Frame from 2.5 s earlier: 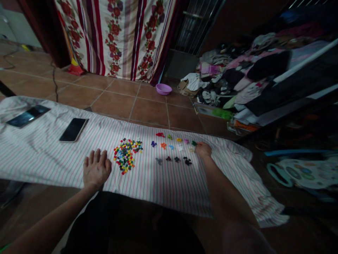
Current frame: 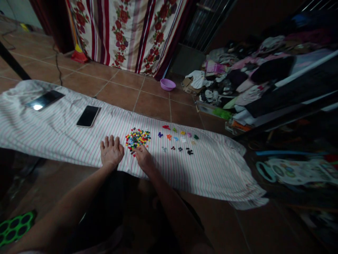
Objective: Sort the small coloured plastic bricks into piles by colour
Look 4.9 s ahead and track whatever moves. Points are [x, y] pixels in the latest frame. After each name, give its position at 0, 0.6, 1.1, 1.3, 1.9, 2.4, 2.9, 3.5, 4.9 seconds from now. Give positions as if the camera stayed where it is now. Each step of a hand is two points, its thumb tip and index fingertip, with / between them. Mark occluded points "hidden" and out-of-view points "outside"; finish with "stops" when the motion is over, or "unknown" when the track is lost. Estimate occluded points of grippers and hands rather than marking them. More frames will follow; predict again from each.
right hand: [135, 153]/[131, 151] [135, 154]/[131, 152] [137, 153]/[135, 152] [142, 155]/[140, 154] [166, 154]/[164, 151] [167, 153]/[164, 150] [167, 153]/[166, 149] [138, 154]/[136, 153] [162, 153]/[159, 151]

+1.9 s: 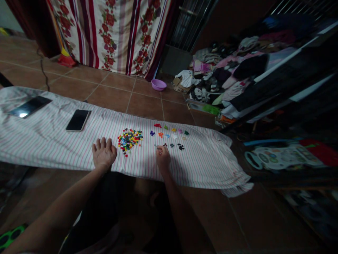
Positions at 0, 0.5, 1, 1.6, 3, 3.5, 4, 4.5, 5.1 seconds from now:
right hand: [159, 151]/[156, 148] [159, 150]/[157, 148] [159, 150]/[159, 146] [131, 153]/[129, 153] [154, 151]/[152, 148] [167, 149]/[166, 149] [166, 149]/[164, 147] [158, 150]/[157, 148] [157, 152]/[154, 152]

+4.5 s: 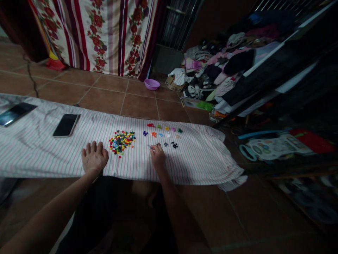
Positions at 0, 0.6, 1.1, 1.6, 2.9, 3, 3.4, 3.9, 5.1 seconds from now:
right hand: [152, 150]/[150, 148] [150, 152]/[148, 152] [136, 144]/[134, 143] [125, 146]/[122, 145] [125, 147]/[120, 144] [121, 151]/[118, 145] [110, 148]/[113, 136] [117, 138]/[121, 132] [132, 150]/[128, 148]

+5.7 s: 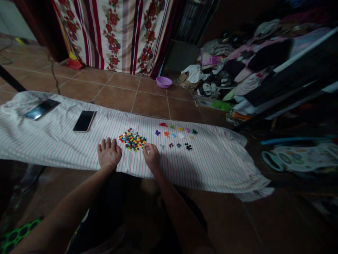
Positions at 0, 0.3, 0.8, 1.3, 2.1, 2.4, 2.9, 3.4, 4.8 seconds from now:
right hand: [145, 149]/[144, 147] [163, 153]/[160, 151] [167, 150]/[164, 146] [167, 151]/[165, 148] [168, 152]/[166, 147] [166, 151]/[164, 147] [149, 143]/[145, 140] stops

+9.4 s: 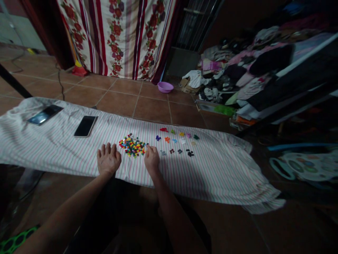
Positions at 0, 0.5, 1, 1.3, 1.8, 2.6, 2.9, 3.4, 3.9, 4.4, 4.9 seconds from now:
right hand: [149, 151]/[145, 146] [147, 152]/[143, 147] [148, 151]/[145, 145] [149, 149]/[148, 142] [149, 148]/[146, 140] [148, 147]/[148, 139] [148, 148]/[146, 141] [146, 148]/[144, 143] [149, 143]/[146, 138] [148, 146]/[143, 140] [141, 144]/[139, 140]

